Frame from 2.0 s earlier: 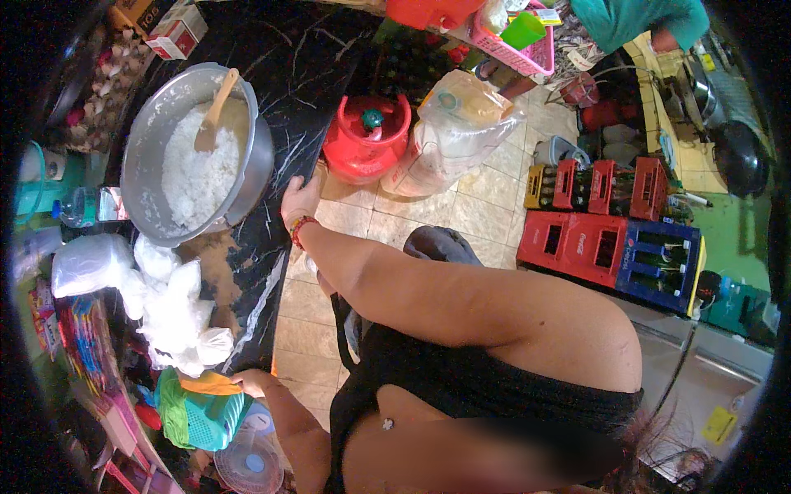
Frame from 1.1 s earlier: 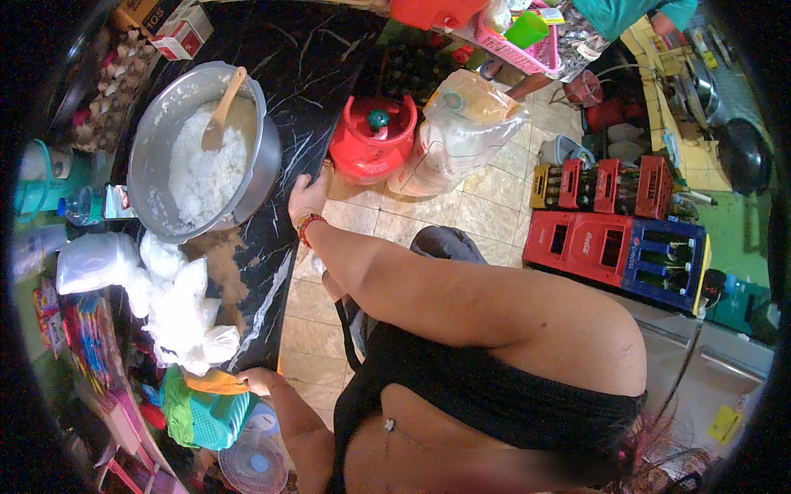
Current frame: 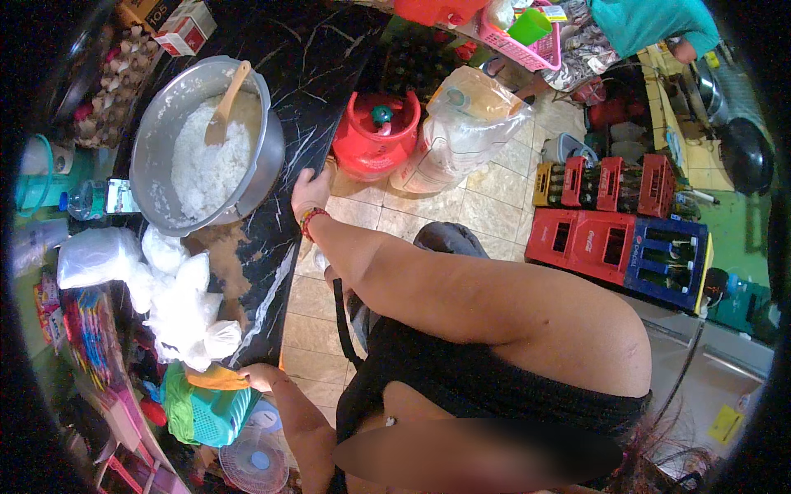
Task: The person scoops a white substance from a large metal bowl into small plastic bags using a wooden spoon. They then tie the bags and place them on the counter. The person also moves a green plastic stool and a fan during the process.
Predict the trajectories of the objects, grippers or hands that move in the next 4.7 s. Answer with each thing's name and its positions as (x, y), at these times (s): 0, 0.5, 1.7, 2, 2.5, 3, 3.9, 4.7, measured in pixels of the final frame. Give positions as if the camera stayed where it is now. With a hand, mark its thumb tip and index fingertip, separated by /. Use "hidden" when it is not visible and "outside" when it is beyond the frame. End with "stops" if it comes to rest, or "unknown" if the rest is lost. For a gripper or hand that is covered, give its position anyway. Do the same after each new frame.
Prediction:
right hand: (311, 168)/(317, 166) (312, 168)/(321, 163) (329, 157)/(337, 155) (323, 161)/(338, 166) (313, 167)/(321, 163) (310, 167)/(319, 165) (311, 165)/(318, 164) (310, 166)/(323, 158)

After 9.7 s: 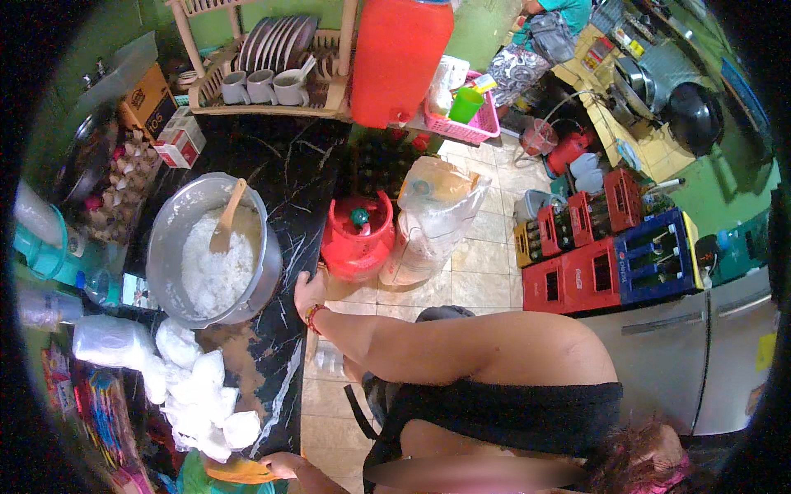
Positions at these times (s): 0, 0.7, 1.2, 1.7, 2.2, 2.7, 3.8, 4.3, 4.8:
wooden rice spoon: (227, 217) (227, 217) (227, 217) (227, 217) (220, 230) (194, 216) (209, 258) (204, 223) (217, 202)
left hand: (257, 461)/(273, 460) (262, 456)/(270, 457) (265, 450)/(265, 453) (265, 453)/(277, 456) (269, 455)/(276, 454) (222, 378)/(206, 392) (244, 304)/(202, 329) (244, 299)/(196, 323) (244, 304)/(192, 321)
right hand: (304, 270)/(311, 265) (302, 272)/(311, 268) (302, 276)/(308, 273) (319, 268)/(319, 273) (224, 203)/(221, 191) (209, 204)/(202, 202) (217, 245)/(214, 245) (213, 214)/(217, 211) (225, 192)/(230, 189)

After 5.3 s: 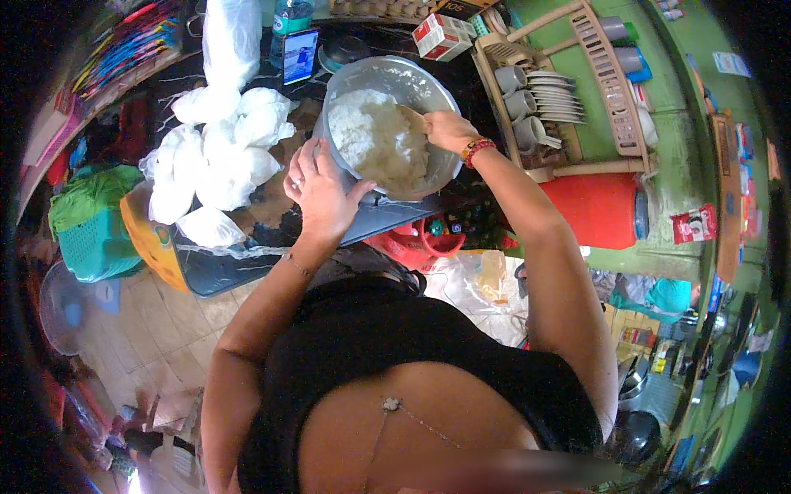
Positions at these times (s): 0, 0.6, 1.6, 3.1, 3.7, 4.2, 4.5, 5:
wooden rice spoon: (419, 121) (394, 113) (397, 140) hidden (392, 144) stops
small clear plastic bag: hidden hidden hidden outside outside (122, 47) (231, 221) (272, 174)
left hand: (367, 187)/(324, 141) (366, 187)/(318, 138) (352, 197)/(312, 159) (268, 186)/(265, 189) (298, 199)/(298, 198) (203, 190)/(251, 169) (185, 169)/(228, 131) (225, 197)/(225, 177)
right hand: (428, 127)/(425, 126) (408, 123)/(406, 122) (420, 133)/(407, 132) outside outside outside (302, 131)/(296, 211) (314, 120)/(299, 103)

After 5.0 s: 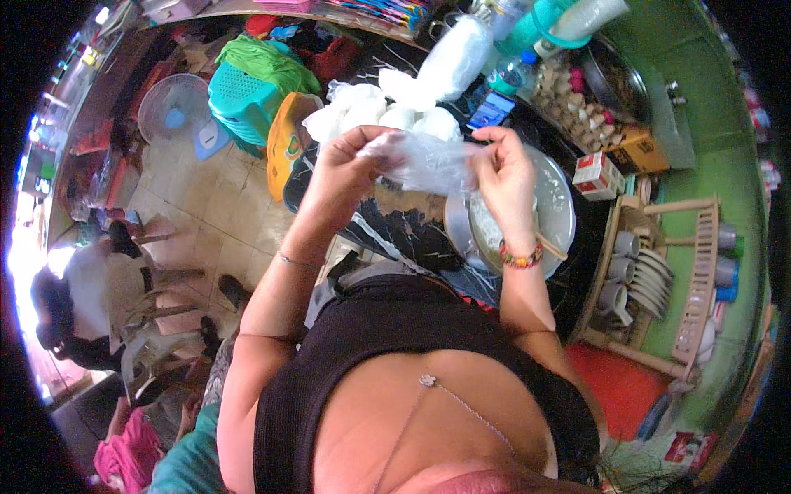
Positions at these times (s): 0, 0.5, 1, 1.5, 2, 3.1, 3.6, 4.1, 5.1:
wooden rice spoon: (545, 243) (545, 243) (524, 227) (518, 233) (496, 211) (565, 200) (594, 215) (505, 217) (550, 198)
small clear plastic bag: (425, 163) (453, 180) (459, 136) (435, 139) (444, 144) (531, 191) (542, 162) (452, 65) (493, 119)
left hand: (389, 145)/(398, 136) (420, 156)/(426, 132) (416, 127)/(430, 91) (419, 155)/(444, 109) (437, 157)/(439, 108) (523, 194)/(538, 158) (545, 149)/(548, 118) (433, 49)/(437, 21) (478, 116)/(486, 58)
right hand: (475, 156)/(475, 137) (463, 219)/(478, 192) (533, 238)/(537, 231) (522, 243)/(526, 244) (494, 219)/(498, 221) (561, 231)/(565, 212) (599, 239)/(598, 234) (501, 224)/(501, 223) (541, 219)/(541, 214)

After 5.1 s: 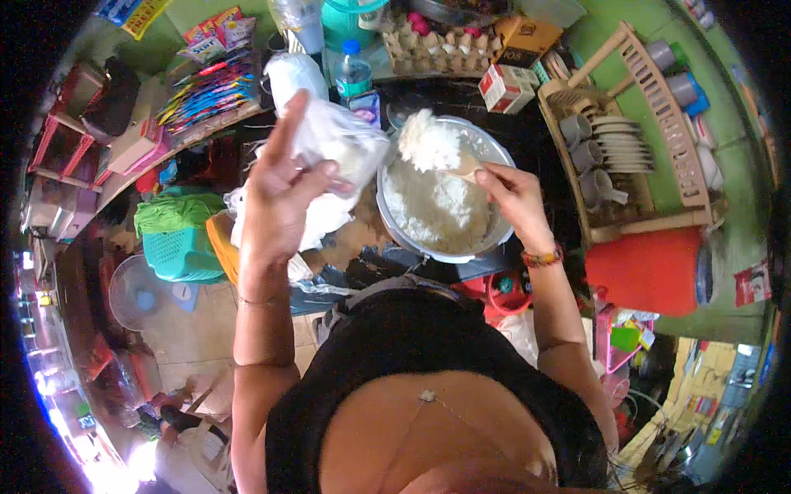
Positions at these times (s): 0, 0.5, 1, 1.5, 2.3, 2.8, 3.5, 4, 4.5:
wooden rice spoon: (457, 162) (447, 160) (507, 142) (441, 226) stops
small clear plastic bag: (340, 148) (412, 146) (406, 152) (328, 224) (332, 272) (308, 260) (301, 289) (343, 278) (351, 275)
left hand: (322, 161)/(292, 98) (413, 148)/(381, 93) (384, 153)/(363, 92) (316, 239)/(296, 176) (324, 270)/(321, 246) (307, 272)/(316, 256) (322, 284)/(326, 259) (338, 282)/(343, 269) (325, 281)/(330, 275)
right hand: (472, 176)/(472, 167) (491, 183)/(468, 161) (518, 181)/(521, 158) (426, 233)/(427, 179) (336, 259)/(329, 250) (311, 288)/(296, 231) (323, 275)/(310, 255) (344, 268)/(340, 257) (365, 240)/(360, 242)

